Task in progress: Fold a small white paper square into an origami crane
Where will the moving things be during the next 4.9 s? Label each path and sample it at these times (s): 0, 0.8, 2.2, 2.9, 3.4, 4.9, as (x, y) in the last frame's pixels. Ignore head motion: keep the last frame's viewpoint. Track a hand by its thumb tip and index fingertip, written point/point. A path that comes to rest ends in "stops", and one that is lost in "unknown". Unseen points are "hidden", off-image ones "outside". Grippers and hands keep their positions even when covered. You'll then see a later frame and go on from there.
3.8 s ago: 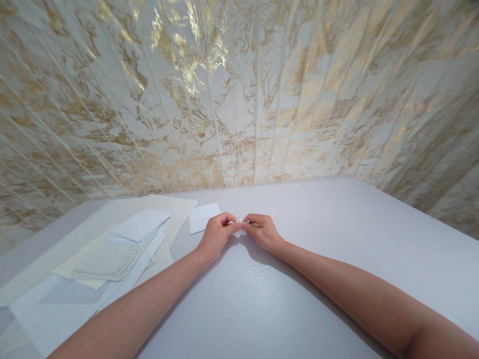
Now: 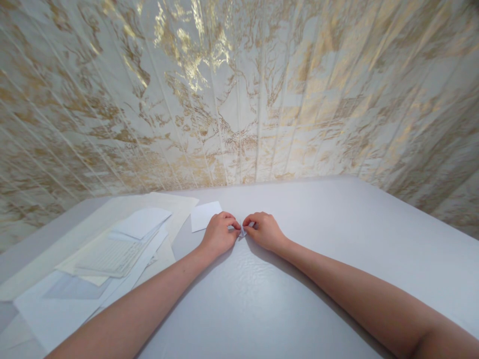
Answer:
left hand: (237, 231)/(240, 232) (238, 232)/(241, 232) (230, 229)/(239, 225) (241, 230)/(244, 224) (243, 223)/(235, 226) (242, 220)/(238, 229)

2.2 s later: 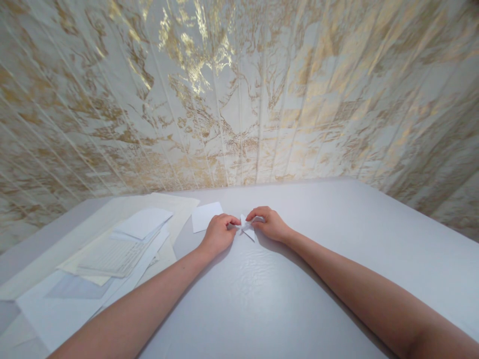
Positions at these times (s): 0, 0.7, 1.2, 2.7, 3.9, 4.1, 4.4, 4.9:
white origami crane: (245, 226) (245, 223) (246, 226) (243, 238) (238, 221) (246, 212) (242, 214) (240, 213)
left hand: (231, 229)/(240, 226) (242, 230)/(245, 225) (245, 224)/(237, 226) (243, 221)/(239, 229) (227, 203)/(233, 214) (243, 223)/(241, 220) (243, 218)/(238, 224) (240, 219)/(237, 224)
right hand: (253, 224)/(247, 222) (252, 220)/(247, 222) (253, 225)/(245, 221) (242, 231)/(245, 233) (243, 224)/(248, 227) (249, 213)/(252, 221) (245, 216)/(250, 224) (241, 231)/(246, 221)

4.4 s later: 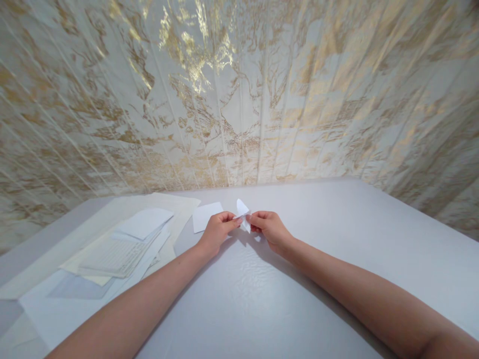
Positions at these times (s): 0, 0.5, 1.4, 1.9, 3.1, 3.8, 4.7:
white origami crane: (243, 214) (241, 214) (245, 223) (250, 223) (249, 226) (246, 226) (253, 221)
left hand: (244, 219)/(239, 225) (241, 220)/(237, 225) (246, 228)/(236, 235) (243, 226)/(241, 230) (238, 233)/(244, 222) (241, 231)/(239, 211) (236, 232)/(238, 212)
right hand: (246, 217)/(251, 225) (242, 232)/(247, 222) (249, 218)/(252, 223) (256, 220)/(256, 222) (258, 224)/(256, 225) (250, 227)/(247, 228) (261, 222)/(257, 219)

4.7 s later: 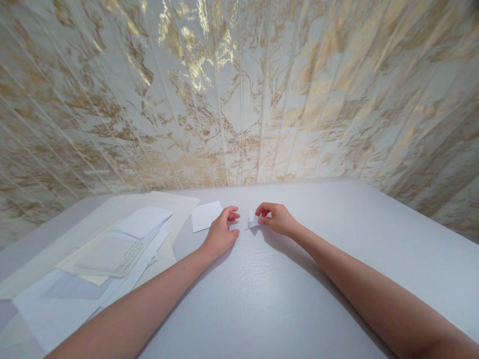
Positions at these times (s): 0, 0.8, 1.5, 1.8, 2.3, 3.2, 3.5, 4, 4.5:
white origami crane: (253, 220) (253, 222) (255, 222) (274, 211) (326, 185) (320, 185) stops
left hand: (235, 232)/(238, 211) (239, 231)/(245, 219) (238, 231)/(244, 220) (237, 229)/(242, 220) (239, 228)/(241, 218) (240, 229)/(243, 220) stops
right hand: (261, 221)/(256, 218) (259, 225)/(255, 221) (262, 220)/(259, 220) (282, 206)/(278, 207) (336, 183)/(328, 183) (328, 182)/(326, 182) (318, 189)/(323, 190) (320, 188)/(328, 190) (328, 185)/(321, 182)

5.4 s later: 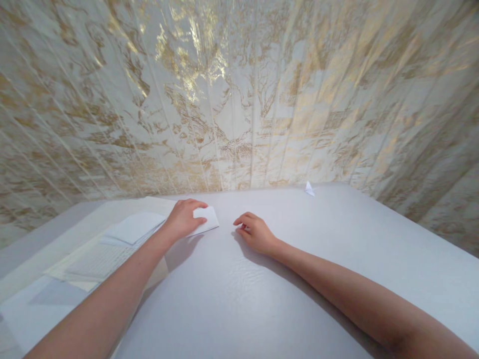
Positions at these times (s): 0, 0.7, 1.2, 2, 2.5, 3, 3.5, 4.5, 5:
small white paper square: (203, 219) (205, 220) (205, 220) (203, 215) (239, 254) (241, 272) stops
left hand: (205, 221)/(208, 211) (200, 234)/(203, 221) (196, 231)/(202, 220) (197, 211)/(198, 215) (231, 269)/(235, 275) (228, 284)/(228, 294) (231, 289)/(232, 263) (226, 292)/(225, 297) (222, 287)/(221, 296)
right hand: (240, 231)/(234, 228) (234, 236)/(231, 238) (235, 237)/(231, 240) (238, 232)/(232, 221) (252, 266)/(247, 273) (258, 273)/(258, 282) (255, 264)/(255, 270) (258, 282)/(255, 284) (259, 284)/(256, 285)

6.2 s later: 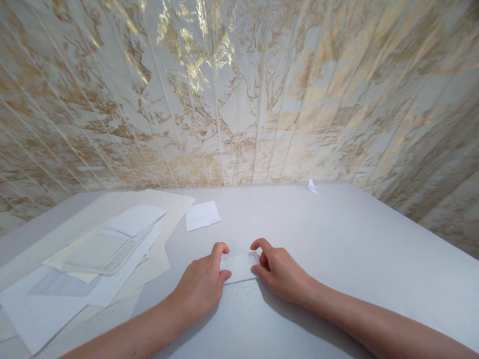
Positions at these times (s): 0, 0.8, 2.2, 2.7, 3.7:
left hand: (224, 269)/(226, 256) (258, 358)/(248, 285) outside/(254, 287) outside/(253, 287) outside/(252, 286)
right hand: (258, 267)/(251, 252) (257, 267)/(255, 270) stops

